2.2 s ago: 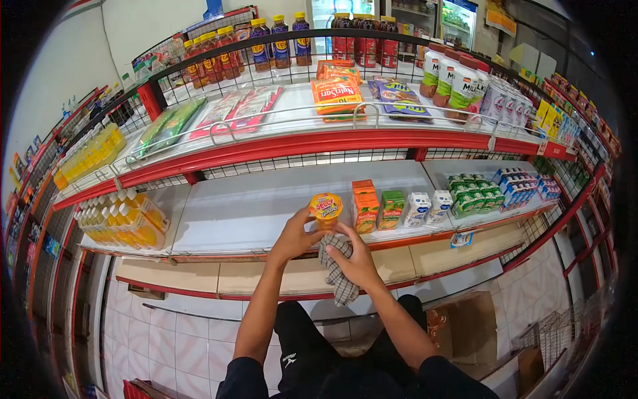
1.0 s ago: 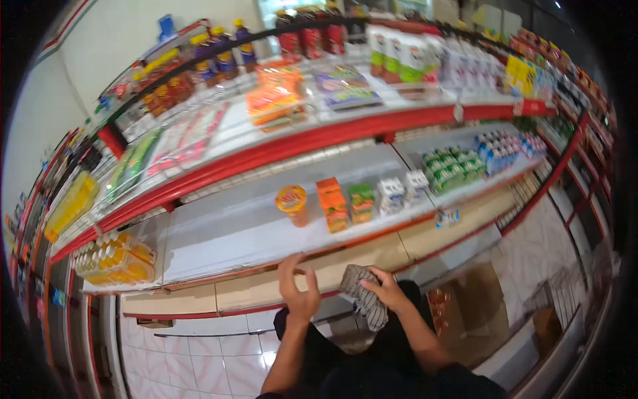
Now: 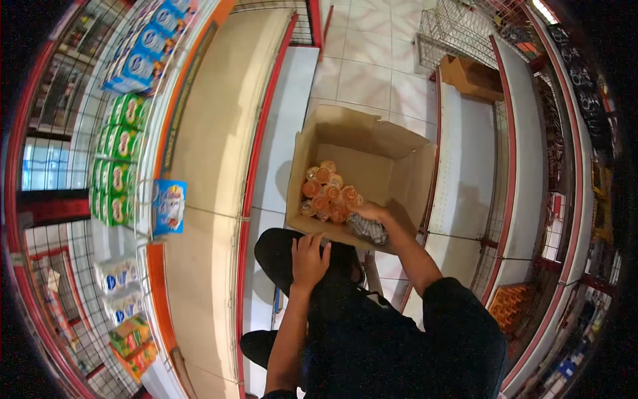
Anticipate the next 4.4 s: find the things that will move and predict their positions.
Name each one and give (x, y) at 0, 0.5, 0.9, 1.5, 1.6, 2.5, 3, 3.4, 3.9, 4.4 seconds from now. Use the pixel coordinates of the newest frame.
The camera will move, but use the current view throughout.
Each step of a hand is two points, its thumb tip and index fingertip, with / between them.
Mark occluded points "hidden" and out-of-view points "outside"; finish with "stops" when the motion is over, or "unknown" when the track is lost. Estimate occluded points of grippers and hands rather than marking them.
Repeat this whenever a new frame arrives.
orange jelly drink cup: (351, 197) (348, 195) (351, 183) (244, 319) (230, 323) hidden hidden (230, 379) (215, 389) (201, 385)
gray checkered cloth: (367, 228) (372, 214) (370, 225) (277, 302) (236, 337) (236, 398) outside (244, 392) outside outside
left hand: (328, 244)/(323, 234) (324, 239)/(321, 233) (327, 231)/(321, 226) (237, 326)/(236, 301) (231, 331)/(234, 309) (258, 362)/(229, 359) (247, 376)/(225, 372) (238, 373)/(227, 366) (219, 397)/(210, 380) (209, 390)/(204, 377)
right hand: (344, 206)/(347, 204) (346, 196)/(355, 189) (362, 197)/(365, 182) (266, 282)/(260, 262) (248, 347)/(229, 323) outside outside (229, 389)/(211, 377) (219, 395)/(201, 385) outside

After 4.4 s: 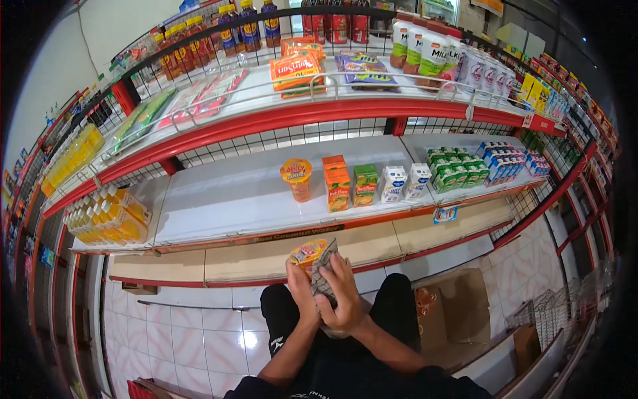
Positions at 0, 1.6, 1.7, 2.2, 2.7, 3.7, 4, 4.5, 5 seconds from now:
orange jelly drink cup: (308, 257) (320, 278) (318, 269) (317, 264) (319, 262) (325, 256) (326, 257) (318, 264) (323, 257)
gray checkered cloth: (325, 277) (332, 264) (338, 268) (333, 302) (332, 295) (333, 295) (336, 294) (333, 302) (337, 299)
left hand: (298, 266)/(300, 258) (329, 286)/(317, 256) (329, 282)/(312, 250) (313, 274)/(314, 255) (306, 264)/(310, 254) (311, 257)/(315, 246) (320, 263)/(321, 252) (314, 268)/(311, 254) (316, 264)/(317, 254)
right hand: (319, 294)/(325, 267) (332, 275)/(325, 263) (335, 272)/(330, 259) (337, 264)/(336, 246) (331, 278)/(337, 252) (332, 282)/(344, 254) (334, 281)/(343, 256) (334, 287)/(340, 260) (340, 287)/(349, 259)

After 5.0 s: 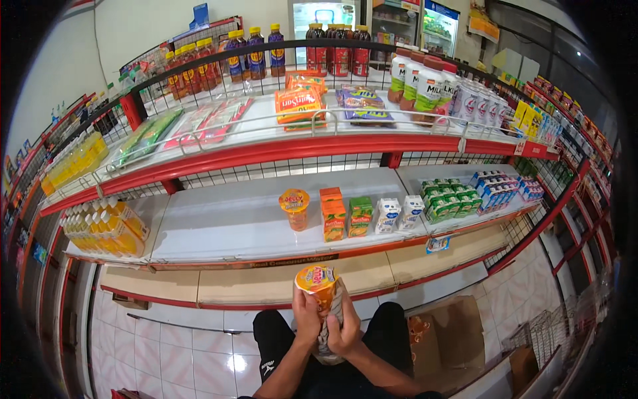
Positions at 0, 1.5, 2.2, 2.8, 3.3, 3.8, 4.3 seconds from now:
orange jelly drink cup: (317, 284) (291, 283) (295, 294) (299, 299) (296, 295) (293, 290) (299, 286)
gray checkered cloth: (330, 324) (329, 310) (335, 303) (343, 307) (312, 302) (309, 314) (311, 313)
left hand: (311, 291)/(311, 281) (273, 283)/(285, 272) (285, 291)/(288, 279) (308, 307)/(290, 287) (316, 319)/(300, 290) (290, 303)/(288, 282) (286, 297)/(285, 282)
right hand: (333, 313)/(342, 286) (330, 301)/(333, 287) (336, 288)/(338, 278) (343, 297)/(340, 284) (317, 321)/(305, 301) (311, 316)/(315, 287) (309, 311)/(320, 279)

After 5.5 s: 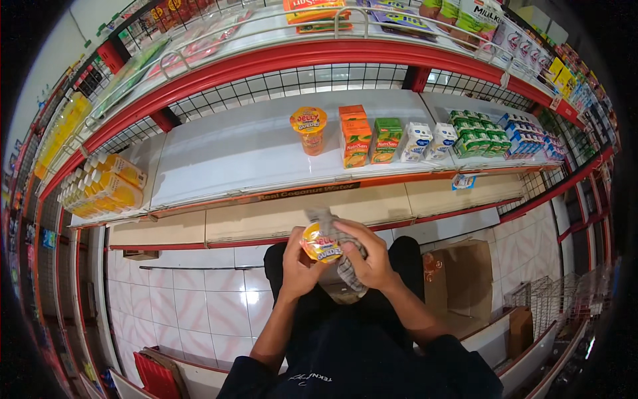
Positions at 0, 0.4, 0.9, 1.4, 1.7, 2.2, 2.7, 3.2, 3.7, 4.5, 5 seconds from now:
orange jelly drink cup: (321, 243) (312, 184) (314, 151) stops
orange jelly drink cup: hidden hidden hidden hidden hidden hidden hidden (405, 298) (410, 300) (432, 265) (365, 231)
gray checkered cloth: (344, 251) (336, 248) (328, 223) (329, 223) (355, 249) (421, 297) (415, 318) (392, 310) (401, 314) (438, 304) (386, 249)
left hand: (333, 258)/(320, 231) (320, 206)/(303, 170) (319, 169)/(299, 146) (320, 175)/(297, 145) (295, 195)/(283, 181) (410, 274)/(412, 267) (422, 289)/(425, 279) (423, 289)/(424, 279) (422, 288)/(423, 280) (424, 256)/(425, 253) (361, 241)/(371, 231)
right hand: (346, 243)/(339, 225) (334, 225)/(336, 184) (323, 195)/(334, 159) (323, 198)/(335, 160) (355, 231)/(353, 211) (421, 284)/(424, 288) (427, 295)/(421, 300) (405, 298)/(409, 299) (411, 297)/(412, 298) (440, 290)/(444, 275) (385, 267)/(389, 246)

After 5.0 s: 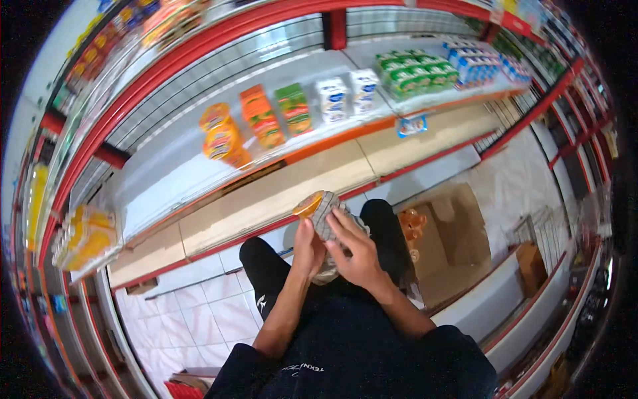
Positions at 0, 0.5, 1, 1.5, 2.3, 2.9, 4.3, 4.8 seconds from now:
orange jelly drink cup: (309, 207) (274, 225) (255, 232) (176, 165) (182, 164) stops
gray checkered cloth: (330, 221) (298, 231) (295, 232) (252, 224) (262, 241) (281, 255) (300, 237) (309, 243)
left hand: (305, 219)/(319, 205) (262, 227)/(274, 211) (266, 233)/(250, 217) (192, 171)/(169, 160) (257, 234)/(255, 222) (260, 238)/(265, 233) (263, 237)/(261, 237) (258, 225)/(262, 214)
right hand: (334, 240)/(332, 217) (298, 236)/(295, 212) (299, 205)/(297, 195) (253, 210)/(255, 202) (253, 216)/(258, 205) (294, 232)/(294, 217) (337, 230)/(344, 222) (341, 204)/(345, 206)

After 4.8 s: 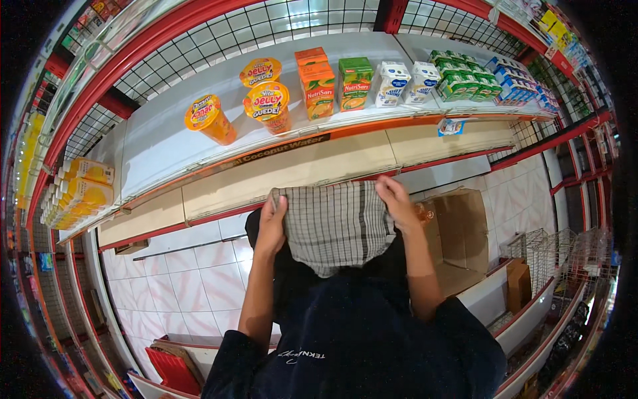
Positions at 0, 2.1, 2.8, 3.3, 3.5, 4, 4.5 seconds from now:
orange jelly drink cup: (209, 118) (209, 118) (209, 118) (207, 119) (171, 122) (296, 218) hidden
gray checkered cloth: (334, 224) (299, 212) (318, 207) (317, 215) (318, 210) (305, 192) (314, 211)
left hand: (281, 198)/(285, 187) (287, 218)/(276, 208) (234, 167)/(208, 150) (225, 121)/(188, 105) (196, 129)/(166, 110) (308, 231)/(292, 204) (325, 237)/(315, 226)
right hand: (374, 190)/(375, 193) (314, 207)/(311, 189) (327, 202)/(321, 198) (325, 211)/(327, 197) (325, 209)/(325, 193) (314, 213)/(311, 191) (307, 241)/(299, 210)

